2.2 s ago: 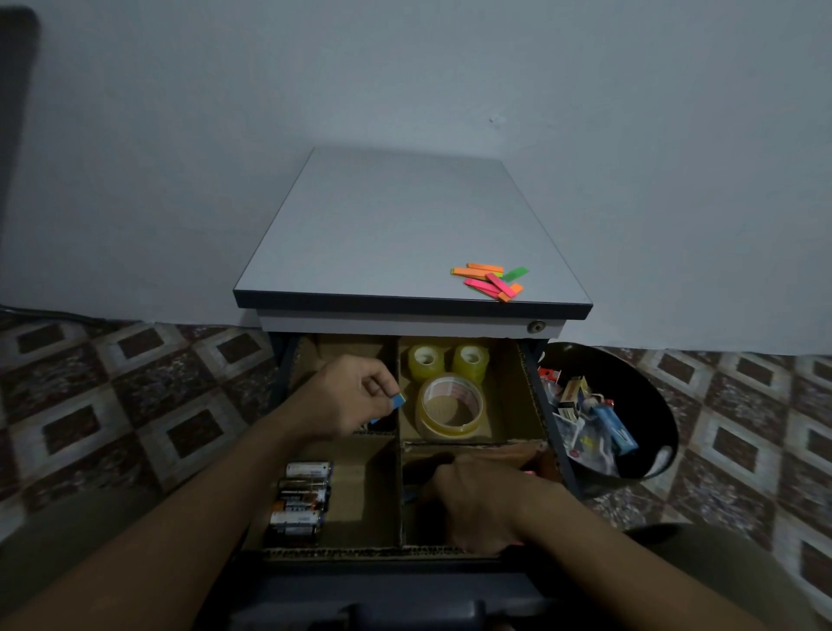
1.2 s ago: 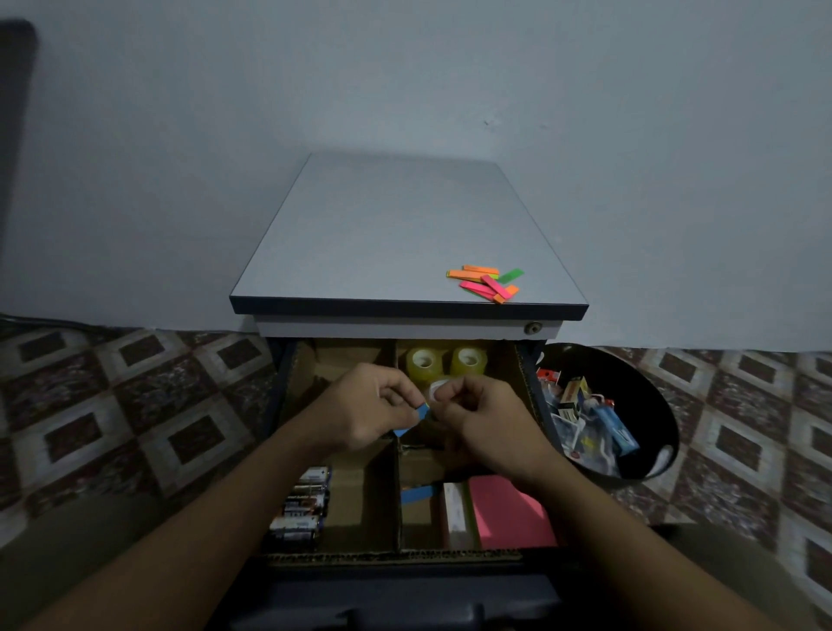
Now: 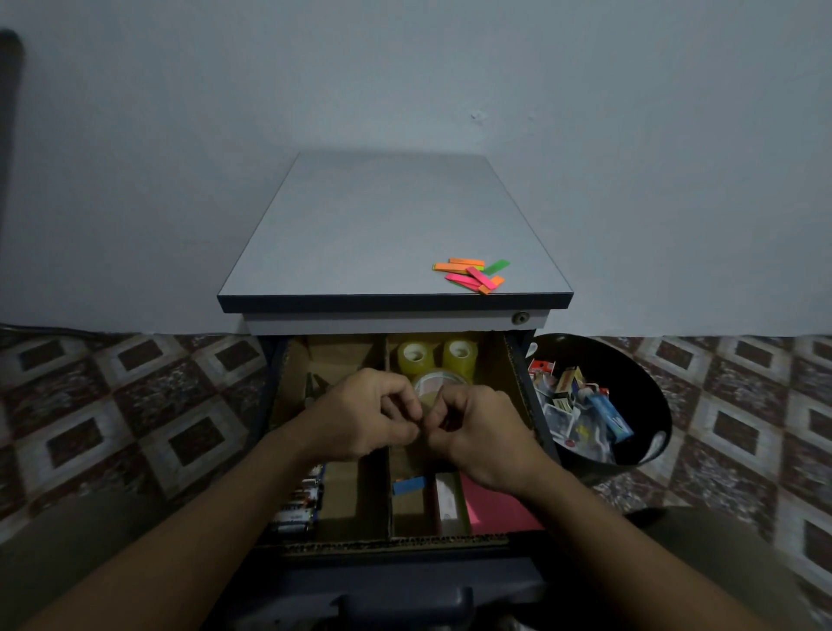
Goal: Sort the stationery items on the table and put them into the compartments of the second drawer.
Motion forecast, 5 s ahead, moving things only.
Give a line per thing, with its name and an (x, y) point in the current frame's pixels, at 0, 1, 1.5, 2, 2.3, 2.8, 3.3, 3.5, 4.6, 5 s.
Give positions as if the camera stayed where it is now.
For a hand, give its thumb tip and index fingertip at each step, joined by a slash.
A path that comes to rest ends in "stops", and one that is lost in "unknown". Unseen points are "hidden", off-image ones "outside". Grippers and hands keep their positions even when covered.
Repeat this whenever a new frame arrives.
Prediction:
blue sticky flag pad: hidden (405, 514) (403, 510) (402, 508) (401, 504) (401, 501) (403, 495) stops
left hand: (417, 427)/(419, 419) (394, 395)/(398, 393) (395, 395)/(398, 394) (395, 395)/(399, 396) (395, 394)/(398, 395) (396, 393)/(398, 398) (396, 393)/(399, 396) (397, 391)/(400, 396) (444, 259)/(450, 250) (473, 259)/(472, 252)
right hand: (427, 435)/(432, 437) (423, 479)/(420, 474) (414, 485)/(421, 475) (414, 487)/(418, 475) (415, 483)/(421, 478) (409, 488)/(421, 482) (412, 498)/(417, 487) (428, 491)/(425, 489) (494, 275)/(503, 271) (465, 278)/(477, 267)

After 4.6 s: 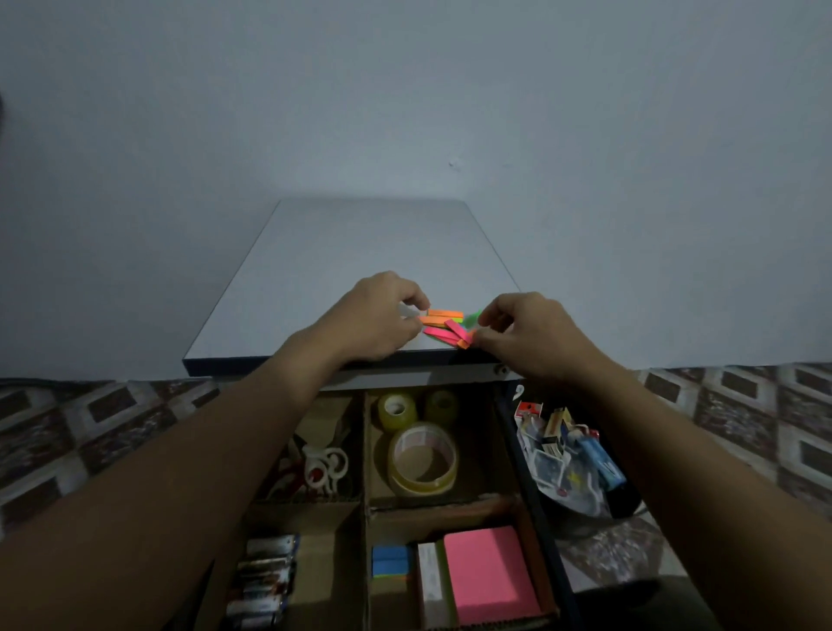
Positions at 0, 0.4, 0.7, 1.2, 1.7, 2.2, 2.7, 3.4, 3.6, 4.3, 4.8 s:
bunch of orange and yellow sticky flags: (442, 316) (449, 316) (445, 319) (443, 318) (447, 318) (447, 318) (445, 318) (421, 313) (417, 310) (431, 320) (429, 322)
bunch of pink and green sticky flags: (452, 334) (452, 331) (460, 333) (480, 331) (475, 330) (477, 323) stops
left hand: (420, 314)/(427, 304) (451, 312)/(450, 303) (447, 308)/(450, 305) (442, 303)/(441, 306) (442, 314)/(442, 314) (443, 318)/(442, 316) (440, 325)/(451, 303) (420, 322)/(419, 309) (419, 315)/(414, 305) (433, 330)/(433, 313) (424, 322)/(429, 312)
right hand: (472, 330)/(482, 325) (442, 333)/(455, 320) (468, 328)/(462, 325) (498, 318)/(492, 312) (475, 333)/(482, 326) (482, 327)/(480, 309) (485, 330)/(487, 324) (490, 329)/(490, 319) (492, 332)/(491, 319) (484, 334)/(486, 327) (494, 335)/(489, 326)

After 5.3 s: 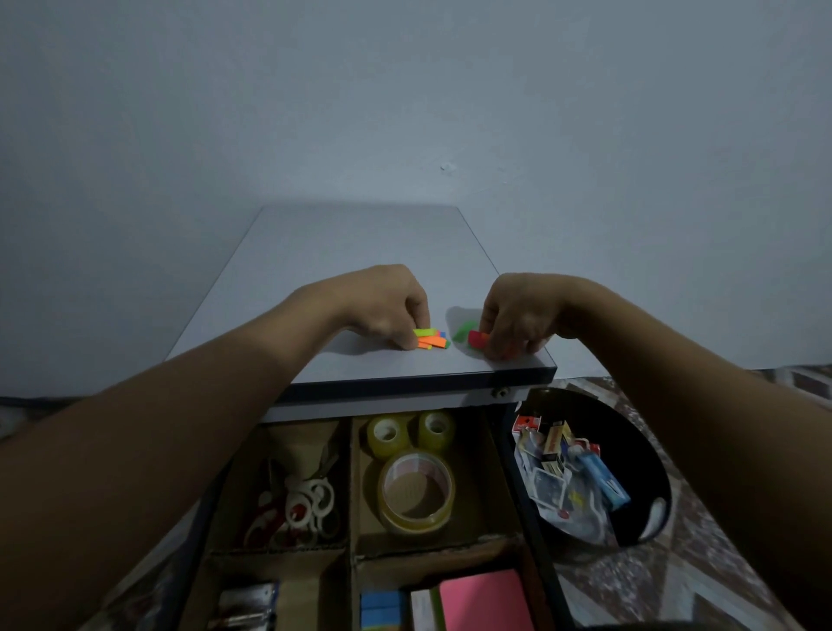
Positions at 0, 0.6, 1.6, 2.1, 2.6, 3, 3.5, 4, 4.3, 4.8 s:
bunch of orange and yellow sticky flags: (425, 340) (431, 345) (406, 332) (396, 324) (400, 332) (397, 335) (403, 335) (400, 329) stops
bunch of pink and green sticky flags: (477, 340) (478, 338) (466, 326) (449, 312) (450, 316) (451, 322) (436, 328) stops
left hand: (415, 342)/(425, 333) (423, 351)/(432, 343) (401, 345)/(399, 333) (393, 336)/(392, 323) (393, 339)/(386, 333) (388, 334)/(394, 324) (394, 333)/(400, 329) (391, 328)/(394, 327) (392, 327)/(393, 324) (393, 327)/(395, 318)
right hand: (488, 357)/(488, 350) (486, 355)/(490, 349) (470, 345)/(479, 335) (445, 318)/(459, 321) (449, 325)/(450, 301) (449, 330)/(458, 316) (432, 327)/(443, 325) (432, 329)/(445, 328) (436, 324)/(444, 324) (430, 318)/(441, 309)

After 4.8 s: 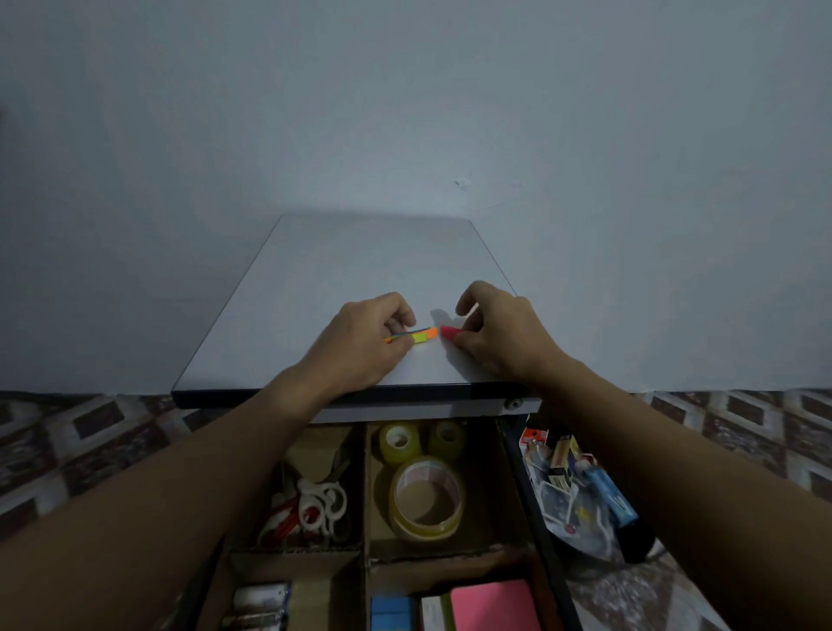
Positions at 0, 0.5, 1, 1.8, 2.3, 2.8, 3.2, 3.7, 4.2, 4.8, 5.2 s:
bunch of pink and green sticky flags: (450, 333) (439, 329) (431, 325) (426, 331) (424, 325) (435, 316) (450, 309) (438, 316) (441, 331) stops
left hand: (410, 336)/(412, 327) (414, 336)/(413, 333) (419, 342)/(417, 329) (405, 342)/(411, 327) (400, 331)/(408, 318) (403, 330)/(409, 322) (408, 329)/(439, 261) (404, 333)/(440, 273) (401, 330)/(431, 291) (414, 330)/(437, 309) (421, 329)/(443, 311)
right hand: (446, 328)/(457, 320) (437, 328)/(448, 334) (426, 333)/(435, 322) (420, 339)/(417, 328) (420, 333)/(417, 311) (436, 318)/(440, 322) (451, 302)/(449, 305) (435, 311)/(435, 318) (436, 323)/(443, 324) stops

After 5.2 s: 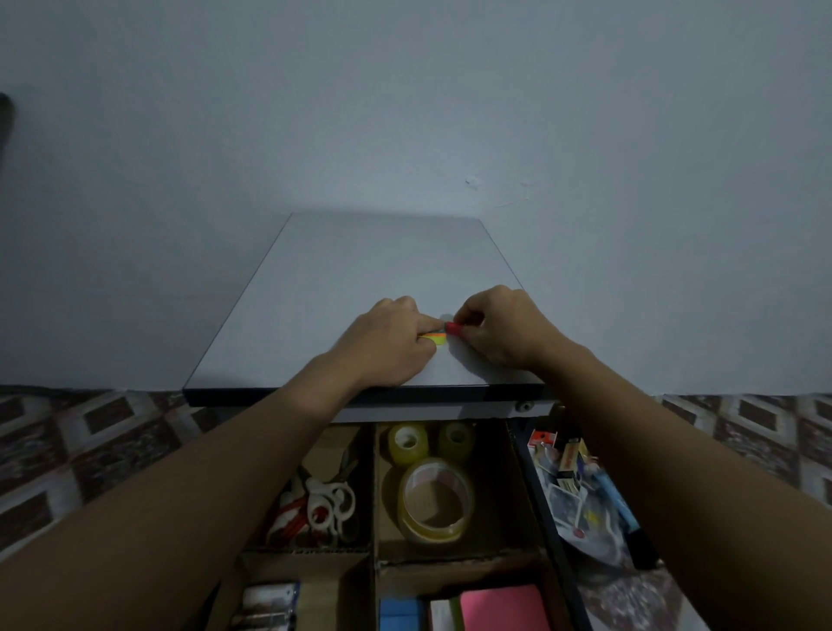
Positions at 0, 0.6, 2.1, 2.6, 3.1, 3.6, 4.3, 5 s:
bunch of orange and yellow sticky flags: (433, 338) (430, 336) (421, 349) (395, 402) (383, 497) (373, 496) stops
bunch of pink and green sticky flags: (454, 329) (452, 329) (450, 346) (445, 387) (425, 580) outside outside hidden
left hand: (432, 330)/(454, 312) (418, 338)/(429, 329) (405, 345)/(419, 347) (379, 402)/(387, 405) (369, 500)/(376, 502) (360, 501)/(368, 497) stops
right hand: (452, 322)/(455, 322) (452, 324)/(460, 326) (455, 337)/(456, 340) (454, 379)/(456, 382) (433, 566)/(426, 562) (409, 628)/(393, 618) (402, 617)/(402, 597) (394, 618)/(393, 596)

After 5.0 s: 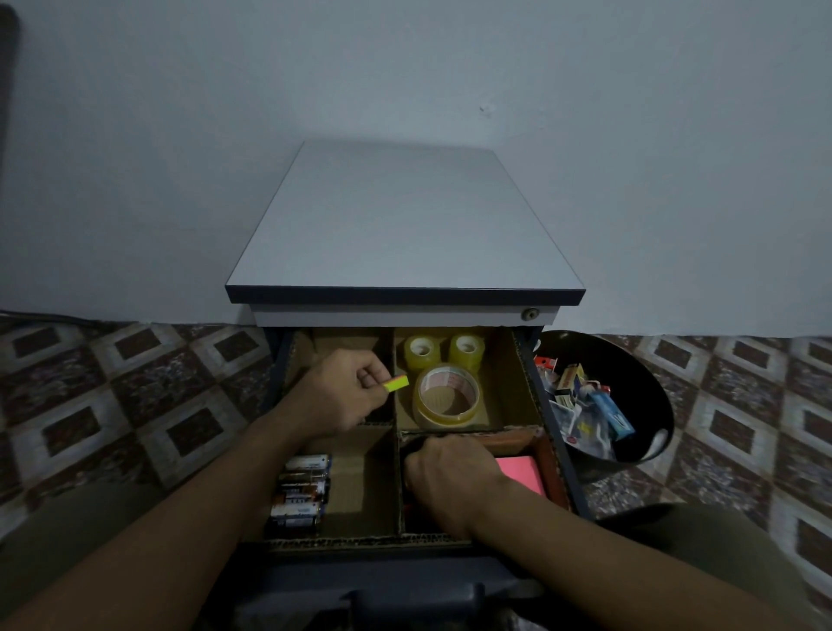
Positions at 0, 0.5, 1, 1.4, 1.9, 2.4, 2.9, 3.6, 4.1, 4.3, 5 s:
bunch of orange and yellow sticky flags: (395, 384) (395, 385) (397, 383) (428, 415) (435, 442) (423, 496) (419, 508) (415, 524) (409, 511) (411, 510) (422, 520)
left hand: (385, 391)/(391, 387) (385, 391)/(391, 388) (388, 388)/(393, 385) (419, 419)/(421, 415) (432, 447)/(432, 435) (417, 409)/(418, 414) (400, 392)/(400, 405) (401, 390)/(399, 403) (392, 388)/(393, 397) (392, 389)/(392, 399) (401, 381)/(406, 372)
right hand: (413, 475)/(411, 462) (413, 486)/(414, 465) (419, 493)/(416, 481) (447, 440)/(447, 440) (445, 438)/(446, 435) (439, 488)/(432, 489) (427, 494)/(422, 481) (427, 495)/(428, 488) (419, 488)/(421, 475) (418, 489)/(421, 478) (422, 444)/(427, 454)

